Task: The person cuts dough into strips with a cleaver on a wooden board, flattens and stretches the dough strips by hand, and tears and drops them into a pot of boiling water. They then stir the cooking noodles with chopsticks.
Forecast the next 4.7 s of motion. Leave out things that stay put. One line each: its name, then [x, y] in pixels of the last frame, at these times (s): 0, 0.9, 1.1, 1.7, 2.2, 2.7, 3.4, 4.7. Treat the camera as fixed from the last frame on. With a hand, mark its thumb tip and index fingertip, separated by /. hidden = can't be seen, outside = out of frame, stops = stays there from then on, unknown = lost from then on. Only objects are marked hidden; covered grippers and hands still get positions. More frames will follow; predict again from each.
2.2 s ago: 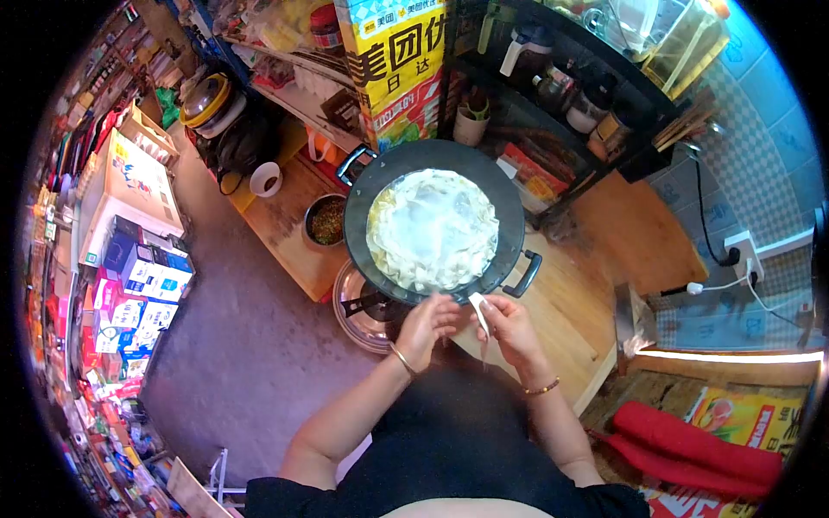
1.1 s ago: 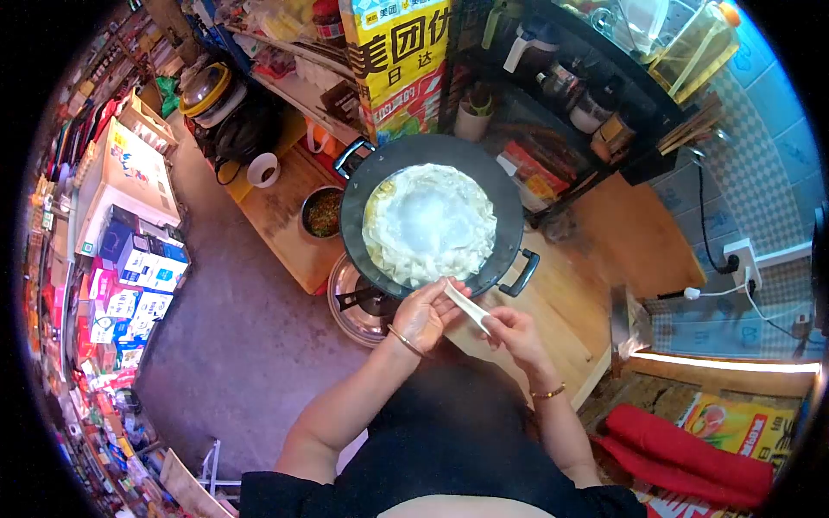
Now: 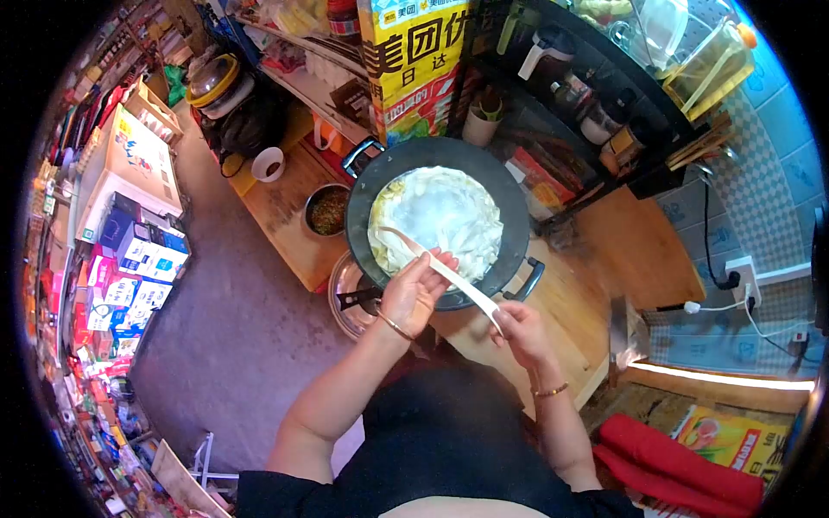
left hand: [423, 253]/[439, 253] [445, 267]/[460, 271] [437, 257]/[454, 263] [433, 249]/[449, 254] [441, 258]/[458, 264] [458, 272]/[475, 279] [450, 269]/[464, 271] [446, 269]/[458, 267]
right hand: [494, 311]/[487, 314] [472, 307]/[468, 309] [489, 312]/[483, 314] [487, 309]/[483, 314] [480, 306]/[477, 308] [475, 299]/[469, 303] [476, 301]/[472, 306] [469, 298]/[468, 304]

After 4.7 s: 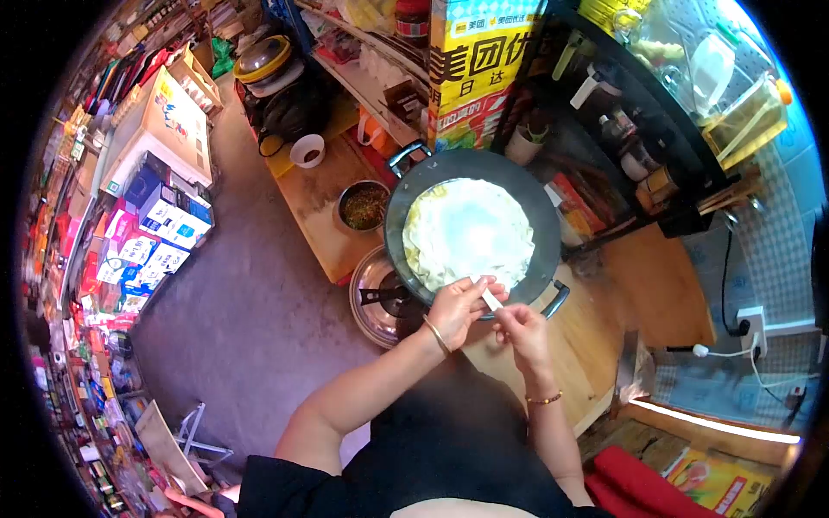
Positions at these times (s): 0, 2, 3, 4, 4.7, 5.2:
pair of wooden chopsticks: hidden [370, 205] [317, 178] [489, 197] [528, 196] [510, 247]
steel pot lid with black knob: [385, 297] [385, 297] [385, 297] [385, 297] [377, 300] [316, 306]
left hand: [482, 280]/[493, 280] [299, 370]/[301, 367] [281, 333]/[287, 333] [382, 301]/[379, 282] [377, 312]/[373, 297] [290, 318]/[289, 310]
right hand: [499, 311]/[496, 316] [370, 196]/[373, 205] [334, 187]/[330, 189] [507, 205]/[507, 203] [539, 190]/[534, 196] [518, 236]/[510, 242]

